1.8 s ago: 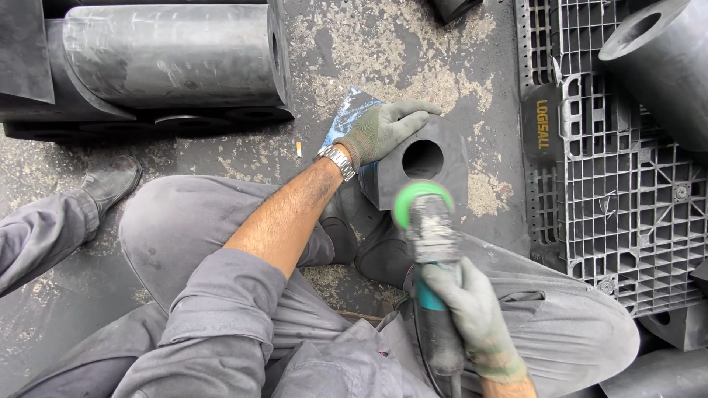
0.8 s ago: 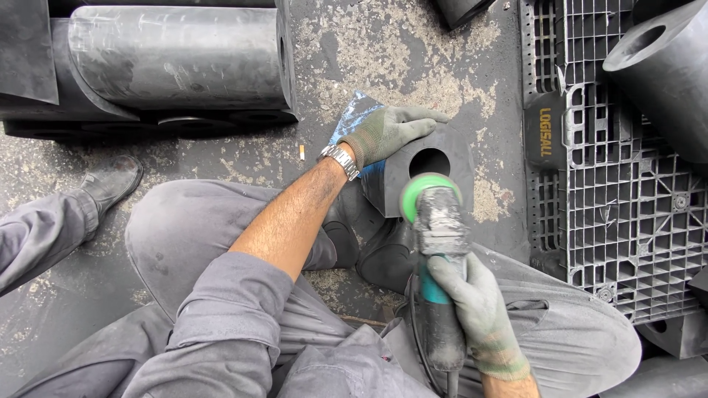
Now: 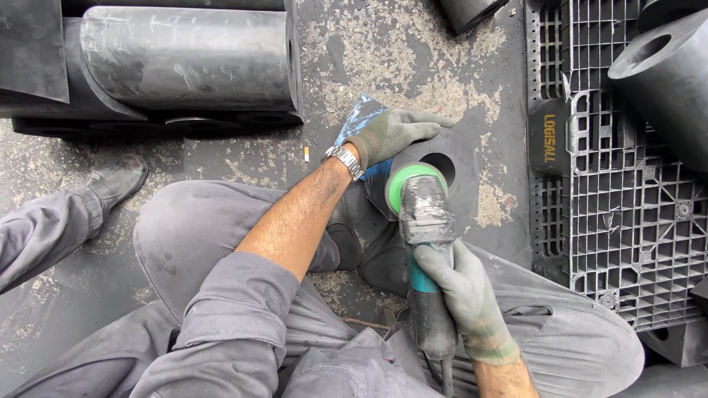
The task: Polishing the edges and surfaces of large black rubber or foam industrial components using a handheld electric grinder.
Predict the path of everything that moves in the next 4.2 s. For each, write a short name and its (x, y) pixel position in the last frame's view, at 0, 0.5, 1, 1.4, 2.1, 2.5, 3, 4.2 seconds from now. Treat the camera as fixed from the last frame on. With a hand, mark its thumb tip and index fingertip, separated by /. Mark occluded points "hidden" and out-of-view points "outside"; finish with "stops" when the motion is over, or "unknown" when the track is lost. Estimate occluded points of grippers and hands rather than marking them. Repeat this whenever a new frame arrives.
teal angle grinder with green disc: (427, 254) (436, 259) (472, 274) (476, 273) (452, 265) (451, 264) (453, 277) (485, 292)
black D-shaped rubber block with hole: (427, 174) (428, 175) (428, 176) (428, 176) (429, 176) (428, 175) (426, 175) (436, 193)
left hand: (436, 131)/(450, 125) (436, 132)/(448, 126) (436, 132)/(448, 127) (437, 132)/(449, 126) (439, 134)/(450, 127) (438, 133)/(448, 128) (436, 133)/(448, 128) (437, 173)/(406, 161)
right hand: (425, 253)/(420, 248) (431, 255)/(427, 248) (478, 265)/(460, 266) (480, 263)/(462, 261) (456, 258)/(447, 258) (453, 255)/(440, 253) (457, 270)/(445, 265) (499, 287)/(473, 279)

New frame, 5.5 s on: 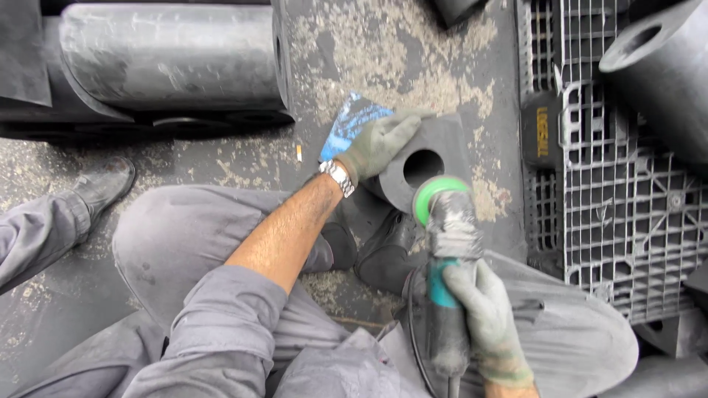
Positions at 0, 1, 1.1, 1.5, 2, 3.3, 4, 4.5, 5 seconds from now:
teal angle grinder with green disc: (449, 271) (451, 262) (449, 260) (452, 259) (448, 260) (451, 278) (424, 260) (423, 255) (438, 256)
left hand: (416, 119)/(431, 112) (412, 121)/(429, 115) (412, 121)/(429, 114) (413, 123)/(429, 116) (412, 122)/(429, 114) (412, 122)/(429, 116) (411, 118)/(427, 110) (406, 109)/(429, 113) (397, 99)/(425, 117)
right hand: (453, 267)/(440, 260) (457, 256)/(443, 254) (455, 258)/(443, 256) (460, 253)/(447, 249) (451, 258)/(439, 253) (454, 273)/(440, 265) (424, 261)/(415, 254) (422, 255)/(415, 248) (436, 250)/(427, 243)

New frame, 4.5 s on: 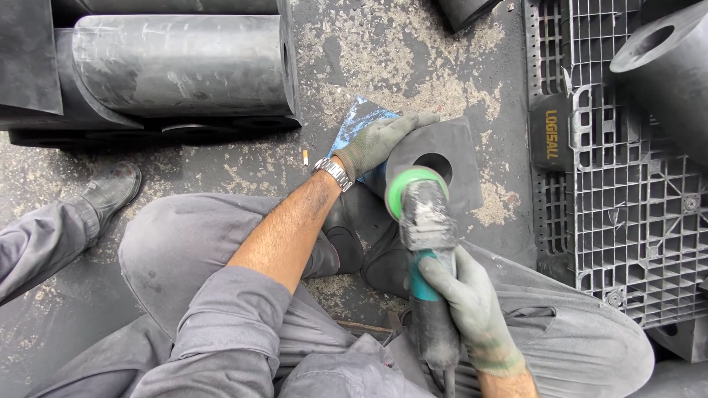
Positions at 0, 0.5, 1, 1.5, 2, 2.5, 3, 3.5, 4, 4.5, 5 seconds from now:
teal angle grinder with green disc: (429, 263) (444, 264) (439, 267) (465, 280) (464, 293) (478, 306) (457, 299) (466, 295) (467, 286) (463, 281) (446, 275)
left hand: (412, 117)/(435, 120) (403, 107)/(430, 124) (401, 110)/(424, 123) (407, 110)/(432, 126) (446, 149)/(452, 114) (430, 178)/(442, 143) (428, 130)/(424, 127) (424, 125)/(426, 128) stops
right hand: (428, 264)/(421, 256) (442, 259)/(433, 251) (440, 262)/(427, 258) (470, 277)/(450, 270) (472, 289)/(453, 282) (488, 307)/(467, 294) (460, 295)/(440, 293) (467, 288)/(451, 283) (472, 281)/(454, 276) (468, 276)/(452, 271) (446, 277)/(436, 269)

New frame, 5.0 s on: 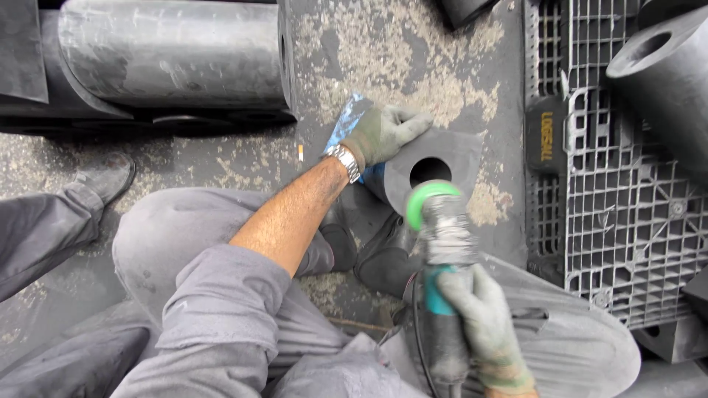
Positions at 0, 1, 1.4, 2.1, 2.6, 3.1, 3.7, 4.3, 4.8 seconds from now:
teal angle grinder with green disc: (445, 276) (426, 267) (454, 285) (463, 297) (450, 289) (442, 285) (444, 277) (540, 303) (517, 303)
left hand: (424, 126)/(427, 125) (424, 123)/(430, 130) (427, 122)/(433, 130) (425, 121)/(432, 128) (423, 121)/(431, 129) (416, 107)/(430, 131) (412, 104)/(434, 130) (416, 122)/(395, 104) (424, 172)/(439, 117)
right hand: (445, 278)/(434, 270) (428, 262)/(418, 254) (460, 285)/(448, 279) (465, 295)/(451, 289) (456, 286)/(443, 278) (450, 281)/(435, 274) (449, 272)/(435, 264) (562, 314)/(529, 278) (530, 308)/(502, 283)

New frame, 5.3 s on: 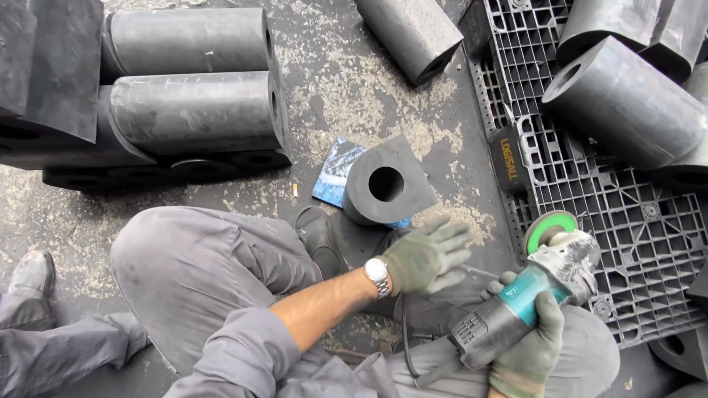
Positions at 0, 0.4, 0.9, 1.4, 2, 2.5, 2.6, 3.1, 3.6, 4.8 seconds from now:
teal angle grinder with green disc: (531, 292) (524, 287) (527, 290) (522, 290) (514, 280) (500, 279) (488, 278) (354, 221) (325, 196) (396, 206)
black D-shaped rubber block with hole: (385, 186) (386, 179) (393, 180) (369, 151) (357, 143) (375, 186) (377, 193) (390, 192) (398, 198) (388, 196)
left hand: (461, 270)/(468, 243) (398, 154)/(391, 117) (451, 232)/(450, 206) (393, 146)/(359, 125) (350, 106)/(318, 97) (324, 156)/(327, 166) (324, 169)/(327, 177) (344, 212)/(323, 193) (341, 213)/(322, 197) (353, 214)/(326, 196)
right hand: (547, 291)/(521, 268) (539, 287)/(511, 269) (543, 285)/(513, 270) (536, 283)/(506, 270) (527, 276)/(500, 263) (510, 279)/(487, 264) (496, 272)/(477, 258) (342, 213)/(345, 211) (313, 188)/(318, 192) (391, 189)/(388, 195)

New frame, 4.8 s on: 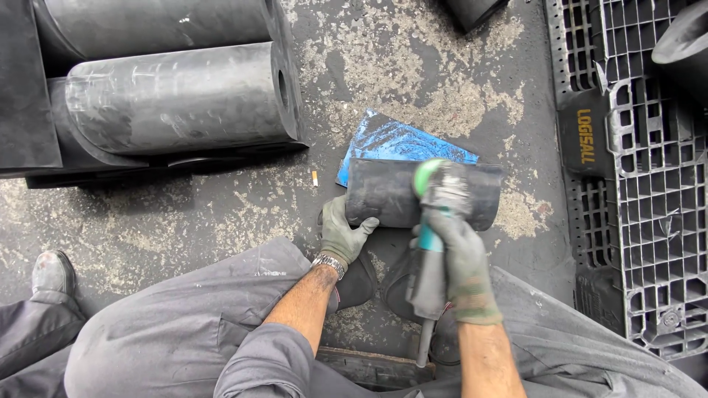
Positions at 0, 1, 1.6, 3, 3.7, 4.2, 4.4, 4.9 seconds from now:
teal angle grinder with green disc: (437, 234) (451, 234) outside (607, 256) outside outside (706, 289) (706, 289)
black D-shaped rubber block with hole: (423, 195) (419, 194) (415, 194) (437, 197) (438, 194) (419, 187) (421, 191) (433, 198)
left hand: (381, 221)/(350, 196) (381, 220)/(349, 196) (380, 213)/(343, 188) (560, 319)/(531, 271) (392, 163)/(363, 140) (368, 167)/(347, 161) (364, 172)/(345, 161) (349, 157)/(356, 137)
right hand: (433, 216)/(427, 215) (436, 218)/(431, 219) outside (591, 253)/(581, 241) (663, 270)/(705, 293) (656, 265)/outside (537, 233)/(540, 228) (503, 194)/(492, 196)

